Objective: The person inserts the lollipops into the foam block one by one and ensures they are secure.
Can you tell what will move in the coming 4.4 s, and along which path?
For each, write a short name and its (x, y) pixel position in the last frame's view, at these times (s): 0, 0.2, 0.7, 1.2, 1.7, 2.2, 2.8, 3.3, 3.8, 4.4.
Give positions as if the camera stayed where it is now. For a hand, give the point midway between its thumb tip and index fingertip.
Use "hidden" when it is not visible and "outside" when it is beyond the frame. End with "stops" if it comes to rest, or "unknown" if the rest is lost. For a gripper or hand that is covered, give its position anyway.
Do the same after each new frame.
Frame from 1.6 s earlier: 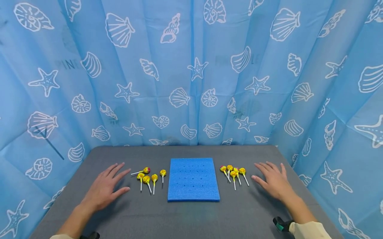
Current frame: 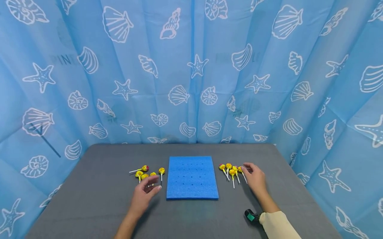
yellow lollipop: (241, 171) (241, 171) (241, 171) (241, 170) (241, 170) (240, 171) (240, 163) (236, 155) (228, 150) (216, 149)
left hand: (163, 182) (166, 185) (172, 188) stops
right hand: (247, 165) (246, 164) (244, 164) (243, 165) (242, 166) (242, 167) (243, 157) (239, 149) (231, 146) (220, 146)

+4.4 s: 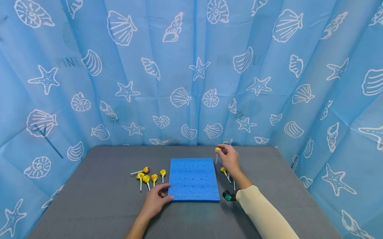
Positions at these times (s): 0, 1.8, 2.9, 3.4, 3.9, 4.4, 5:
yellow lollipop: (217, 151) (204, 157) stops
right hand: (221, 148) (208, 155) (207, 158) (213, 159) (223, 164) (231, 168) (235, 170)

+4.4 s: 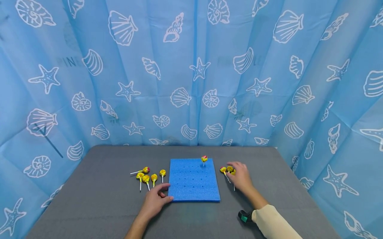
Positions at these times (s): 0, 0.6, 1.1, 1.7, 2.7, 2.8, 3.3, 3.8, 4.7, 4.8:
yellow lollipop: (236, 172) (236, 172) (236, 173) (238, 174) (238, 167) (237, 163) (230, 153) (222, 147) (210, 141) (208, 141)
right hand: (231, 169) (235, 171) (236, 172) (238, 173) (240, 166) (239, 163) (233, 153) (224, 146) (211, 140) (210, 140)

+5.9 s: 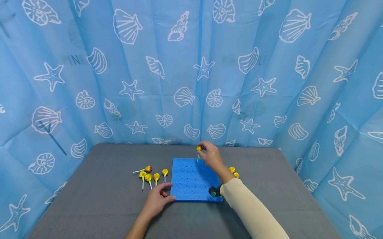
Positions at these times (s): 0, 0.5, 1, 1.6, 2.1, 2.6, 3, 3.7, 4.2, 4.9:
yellow lollipop: (199, 150) (196, 154) (196, 155) (196, 158) stops
right hand: (202, 149) (199, 153) (199, 155) (198, 157) (198, 156) (198, 155) (201, 153) (218, 155) (225, 163) (232, 168)

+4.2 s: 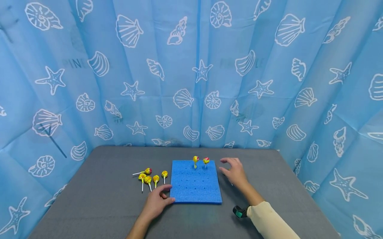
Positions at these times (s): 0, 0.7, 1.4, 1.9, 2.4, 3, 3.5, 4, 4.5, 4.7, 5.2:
yellow lollipop: (231, 171) (231, 171) (231, 171) (231, 171) (230, 172) (231, 167) (226, 162) (219, 154) (210, 148) (207, 147) (199, 146)
right hand: (224, 165) (231, 170) (233, 169) (233, 169) (233, 169) (234, 165) (228, 160) (222, 152) (214, 146) (210, 146) (202, 145)

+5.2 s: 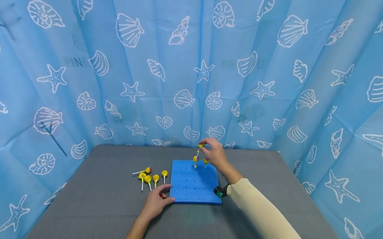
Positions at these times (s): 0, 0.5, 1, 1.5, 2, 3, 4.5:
yellow lollipop: (200, 147) (193, 148) (190, 153) (187, 156) (187, 159) stops
right hand: (203, 146) (195, 148) (192, 152) (189, 156) (188, 157) (188, 157) (215, 161)

